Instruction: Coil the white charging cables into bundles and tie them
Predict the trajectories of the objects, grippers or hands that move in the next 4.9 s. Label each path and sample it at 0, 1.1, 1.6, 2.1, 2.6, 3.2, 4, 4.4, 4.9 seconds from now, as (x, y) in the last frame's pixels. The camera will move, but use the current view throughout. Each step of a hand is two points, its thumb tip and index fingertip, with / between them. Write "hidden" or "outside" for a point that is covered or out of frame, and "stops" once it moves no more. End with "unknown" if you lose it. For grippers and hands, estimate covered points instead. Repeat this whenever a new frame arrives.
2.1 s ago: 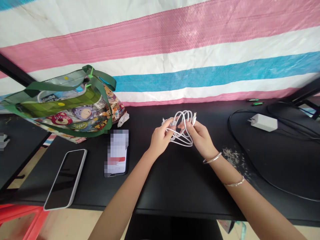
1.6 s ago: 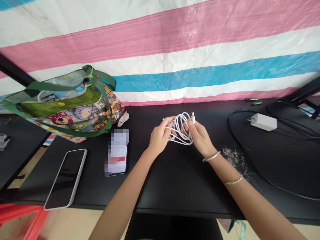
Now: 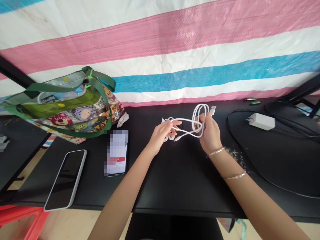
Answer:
white charging cable: (198, 121) (192, 123) (185, 125) (180, 125) (181, 126) (179, 127) (182, 133) (178, 135) (172, 135)
left hand: (174, 121)/(181, 125) (176, 123)/(178, 120) (176, 126)/(178, 116) (173, 123)/(179, 119) (172, 123)/(177, 131) (182, 126)/(182, 117) (172, 120)/(179, 125) (168, 124)/(178, 124) (165, 124)/(170, 122)
right hand: (208, 105)/(202, 122) (201, 110)/(196, 125) (193, 116)/(189, 129) (185, 120)/(184, 132) (185, 119)/(183, 131) (180, 124)/(180, 135) (180, 126)/(181, 135) (183, 121)/(178, 137) (174, 129)/(171, 139)

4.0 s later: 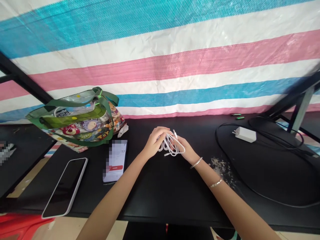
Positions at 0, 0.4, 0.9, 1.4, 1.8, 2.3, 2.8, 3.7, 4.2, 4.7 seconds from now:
white charging cable: (173, 143) (170, 145) (165, 145) (163, 148) (162, 149) (162, 149) (162, 149) (163, 148) (167, 144) (168, 142)
left hand: (165, 132)/(171, 136) (162, 135)/(171, 136) (160, 136)/(164, 134) (161, 137)/(164, 134) (160, 137)/(162, 138) (160, 137)/(164, 138) (159, 137)/(166, 136) (159, 137)/(163, 136) (162, 140)/(166, 133) (164, 142)/(167, 135)
right hand: (170, 137)/(173, 146) (172, 134)/(171, 147) (166, 140)/(165, 149) (163, 143)/(162, 152) (162, 146)/(162, 155) (161, 146)/(161, 155) (161, 147)/(161, 155) (161, 145)/(161, 154) (167, 139)/(166, 148) (168, 139)/(166, 146)

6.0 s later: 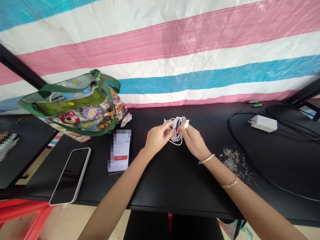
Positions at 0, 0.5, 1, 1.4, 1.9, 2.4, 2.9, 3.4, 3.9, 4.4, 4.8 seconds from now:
white charging cable: (178, 130) (178, 129) (182, 125) (182, 125) (182, 126) (178, 131) (176, 132) (176, 132) (187, 123) (192, 121) (191, 120)
left hand: (171, 131)/(175, 122) (173, 130)/(175, 122) (174, 131)/(177, 124) (173, 131)/(178, 123) (171, 132)/(178, 120) (172, 129)/(178, 118) (172, 128)/(179, 123) (172, 128)/(179, 124) (168, 124)/(173, 126) (175, 135)/(181, 140) (175, 130)/(176, 127)
right hand: (179, 124)/(178, 135) (179, 126)/(175, 134) (182, 123)/(178, 130) (182, 124)/(177, 130) (182, 124)/(177, 127) (175, 129)/(176, 135) (173, 131)/(171, 134) (172, 132)/(173, 136) (188, 121)/(185, 128) (195, 118)/(191, 125) (193, 117)/(191, 124)

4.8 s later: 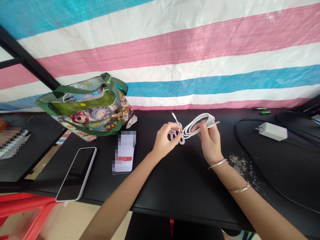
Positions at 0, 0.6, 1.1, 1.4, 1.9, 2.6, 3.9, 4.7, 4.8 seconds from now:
white charging cable: (198, 125) (188, 128) (185, 130) (185, 130) (184, 131) (182, 132) (181, 135) (179, 138) (179, 138)
left hand: (180, 133)/(181, 131) (178, 129)/(183, 125) (176, 130)/(183, 124) (179, 130)/(185, 127) (179, 129)/(184, 124) (178, 131)/(182, 125) (179, 134)/(183, 134) (180, 137)/(189, 135) (178, 138)/(188, 135)
right hand: (200, 122)/(197, 128) (188, 128)/(184, 133) (184, 132)/(181, 135) (183, 132)/(180, 136) (181, 134)/(178, 136) (179, 135)/(177, 138) (174, 139)/(172, 137) (175, 145)/(175, 145) (174, 146)/(174, 145)

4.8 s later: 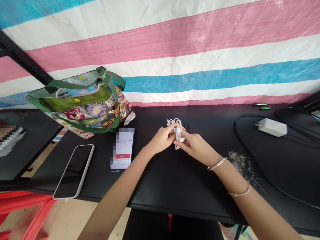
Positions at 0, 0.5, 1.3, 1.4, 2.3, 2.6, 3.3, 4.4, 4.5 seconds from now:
white charging cable: (178, 135) (179, 135) (181, 134) (181, 134) (189, 126) (197, 123) (206, 119) (199, 123) (197, 123)
left hand: (178, 135)/(187, 132) (176, 135)/(188, 130) (174, 134)/(186, 128) (174, 134)/(186, 129) (178, 128)/(180, 117) (178, 128)/(180, 117) (184, 133)/(178, 113) (179, 127)/(175, 118) (177, 125)/(175, 124)
right hand: (173, 142)/(173, 142) (174, 141)/(180, 148) (173, 139)/(174, 149) (173, 140)/(175, 149) (184, 130)/(177, 137) (193, 124)/(183, 132) (202, 119)/(194, 124) (193, 124)/(188, 128) (191, 124)/(186, 130)

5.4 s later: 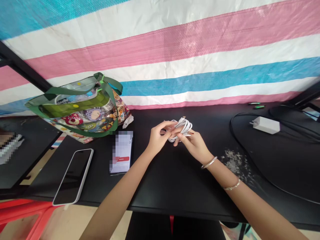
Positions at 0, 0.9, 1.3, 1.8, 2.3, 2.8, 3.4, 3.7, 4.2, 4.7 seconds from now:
white charging cable: (182, 129) (181, 131) (180, 131) (179, 131) (185, 133) (187, 134) (187, 133) (190, 135) (187, 137) (167, 123)
left hand: (174, 128)/(178, 124) (176, 133)/(180, 127) (175, 134)/(181, 128) (172, 129)/(176, 126) (175, 132)/(181, 130) (178, 135)/(184, 130) (181, 137)/(183, 130) (184, 147)/(186, 135) (184, 145)/(186, 137) (171, 128)/(170, 128)
right hand: (176, 133)/(170, 137) (176, 135)/(173, 149) (175, 135)/(174, 151) (177, 131)/(178, 132) (184, 126)/(180, 129) (182, 125)/(183, 129) (182, 126)/(185, 132) (187, 126)/(187, 132) (180, 129)/(181, 135) (187, 123)/(185, 124)

